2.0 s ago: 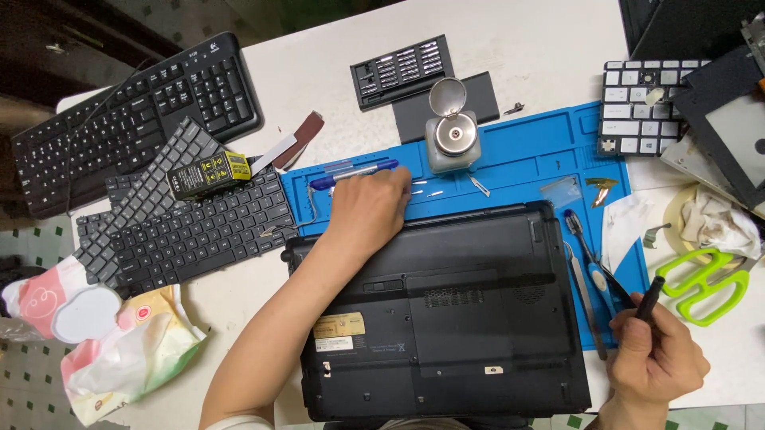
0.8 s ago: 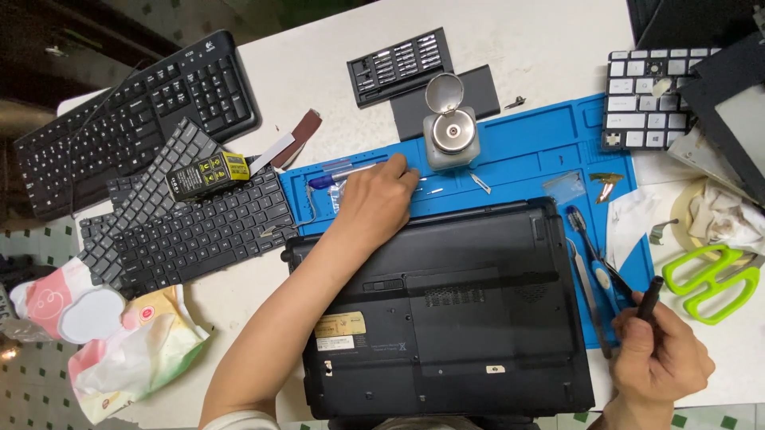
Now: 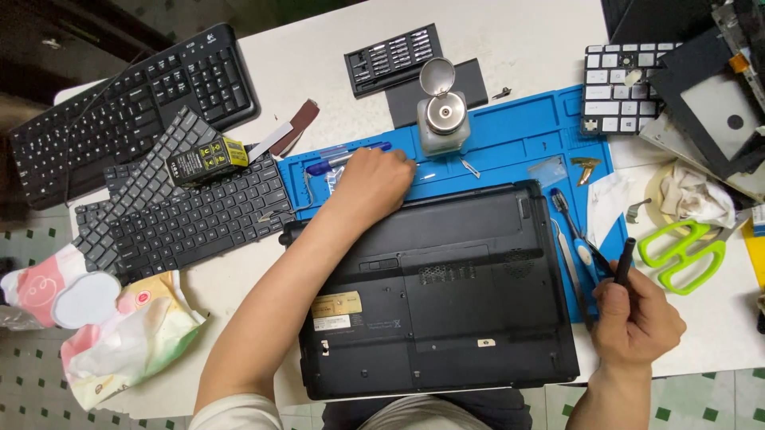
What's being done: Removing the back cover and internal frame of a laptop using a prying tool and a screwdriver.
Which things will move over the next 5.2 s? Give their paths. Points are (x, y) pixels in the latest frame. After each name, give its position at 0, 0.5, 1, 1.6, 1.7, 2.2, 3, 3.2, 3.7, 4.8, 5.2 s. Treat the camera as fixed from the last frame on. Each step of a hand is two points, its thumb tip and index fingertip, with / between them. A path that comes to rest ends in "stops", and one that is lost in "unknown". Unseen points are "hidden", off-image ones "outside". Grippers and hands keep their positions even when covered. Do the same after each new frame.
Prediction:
black precision screwdriver: (623, 266) (603, 278) (476, 336) (449, 363) (447, 364) (466, 353) outside outside outside (632, 420) (619, 421)
left hand: (387, 178)/(393, 182) (402, 218)/(406, 222) (392, 339)/(396, 341) (365, 372)/(363, 376) (365, 373)/(365, 375) (401, 351)/(397, 360) outside/(517, 428) outside outside/(563, 426) (561, 423)/(553, 404) (554, 416)/(553, 404)
right hand: (617, 284)/(622, 264) (606, 298)/(609, 279) (510, 342)/(493, 329) (503, 369)/(466, 359) (497, 368)/(462, 358) (493, 363)/(481, 344) outside outside outside (600, 400)/outside (595, 403)/outside

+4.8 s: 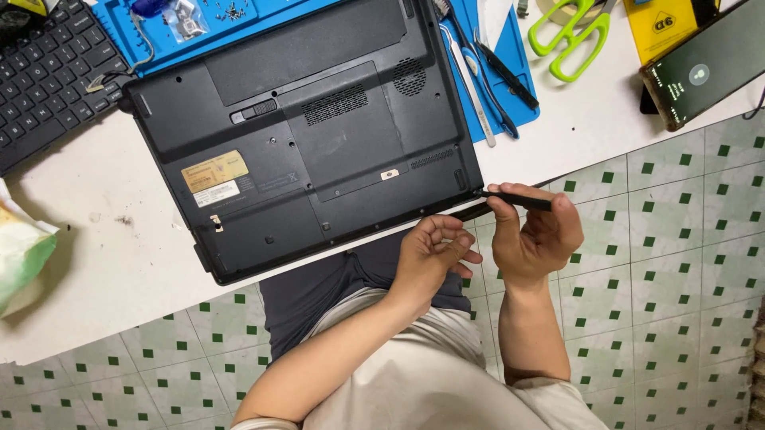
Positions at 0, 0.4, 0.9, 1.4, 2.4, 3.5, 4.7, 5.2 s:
left hand: (468, 238)/(461, 227) (462, 233)/(461, 226) (460, 228)/(462, 224) (458, 227)/(462, 224) (463, 231)/(470, 219) (461, 233)/(471, 218) (468, 231)/(481, 218) (471, 225)/(487, 212)
right hand: (495, 197)/(566, 192) (490, 199)/(534, 190) (494, 196)/(535, 190) (497, 197)/(544, 190) (489, 201)/(553, 191) (488, 207)/(555, 197) (496, 201)/(553, 194) (494, 198)/(558, 191)

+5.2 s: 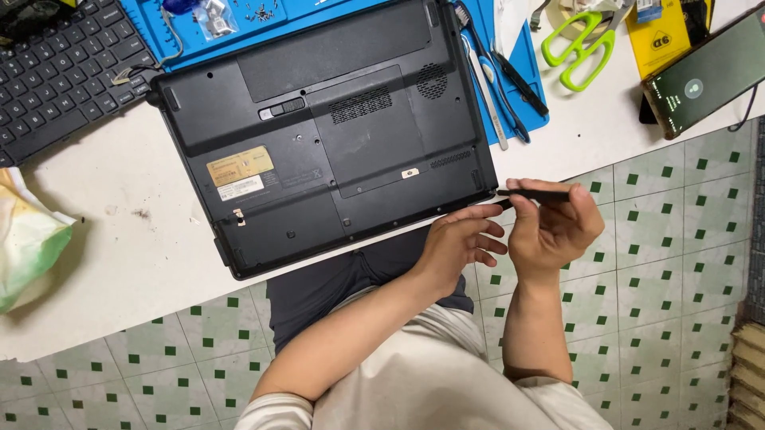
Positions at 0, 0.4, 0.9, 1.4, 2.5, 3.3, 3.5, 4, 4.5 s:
black precision screwdriver: (535, 193) (534, 193) (543, 192) (558, 188) (591, 215) (585, 138) (587, 137) (583, 137) (576, 140)
left hand: (486, 222)/(500, 210) (484, 212)/(499, 205) (488, 204)/(500, 202) (487, 202)/(503, 201) (495, 206)/(502, 212) outside outside outside outside
right hand: (514, 194)/(579, 186) (511, 194)/(581, 182) (522, 194)/(592, 180) (538, 187)/(608, 182) (574, 212)/(656, 216) (576, 134)/(643, 123) (574, 133)/(640, 120) (573, 127)/(618, 117) (574, 129)/(577, 127)

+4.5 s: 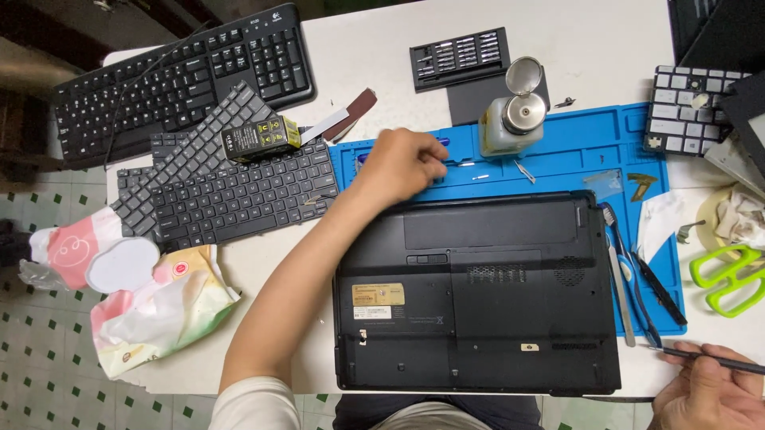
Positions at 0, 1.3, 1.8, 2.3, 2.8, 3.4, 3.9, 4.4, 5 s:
black precision screwdriver: (714, 360) (723, 363) outside outside (584, 428) (581, 425) outside outside outside
left hand: (441, 172)/(445, 159) (379, 184)/(386, 168) (337, 378)/(331, 370) (355, 379)/(333, 358) (361, 377)/(339, 354) (361, 377)/(341, 355) (357, 381)/(337, 358) outside (551, 415)/(564, 401)
right hand: (713, 348)/(716, 344) (713, 357)/outside outside (575, 415)/outside (567, 414)/outside (563, 408)/outside (568, 417)/outside (570, 422)/outside (574, 428)/outside

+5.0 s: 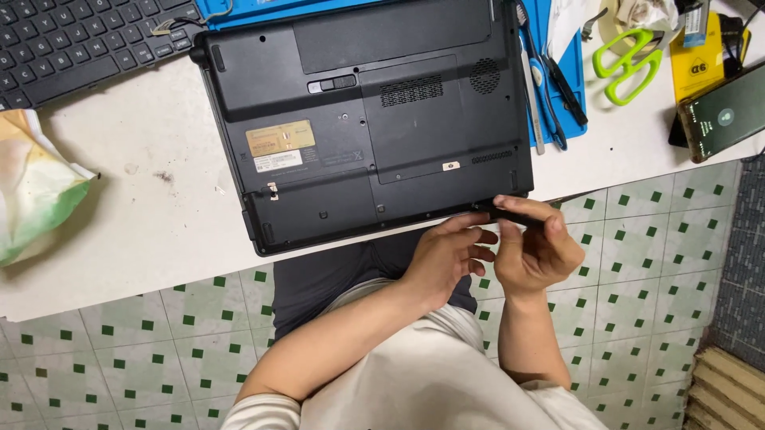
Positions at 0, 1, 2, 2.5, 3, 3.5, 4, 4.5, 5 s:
left hand: (477, 231)/(488, 218) (470, 215)/(481, 225) (468, 213)/(476, 227) (468, 212)/(477, 225) (469, 212)/(476, 226) (467, 214)/(483, 222) (469, 211)/(477, 225) (469, 211)/(471, 229) (468, 214)/(477, 225)
right hand: (499, 220)/(556, 218) (495, 213)/(559, 208) (499, 214)/(560, 214) (499, 214)/(561, 211) (502, 215)/(566, 215) (516, 214)/(589, 214) (505, 213)/(571, 214) (497, 215)/(551, 220) (508, 214)/(570, 209)

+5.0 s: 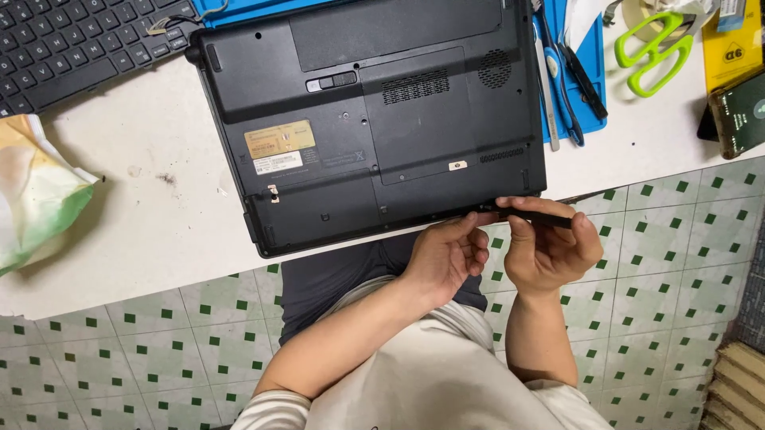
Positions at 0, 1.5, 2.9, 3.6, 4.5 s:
right hand: (517, 215)/(584, 213) (502, 215)/(574, 213) (509, 214)/(582, 212) stops

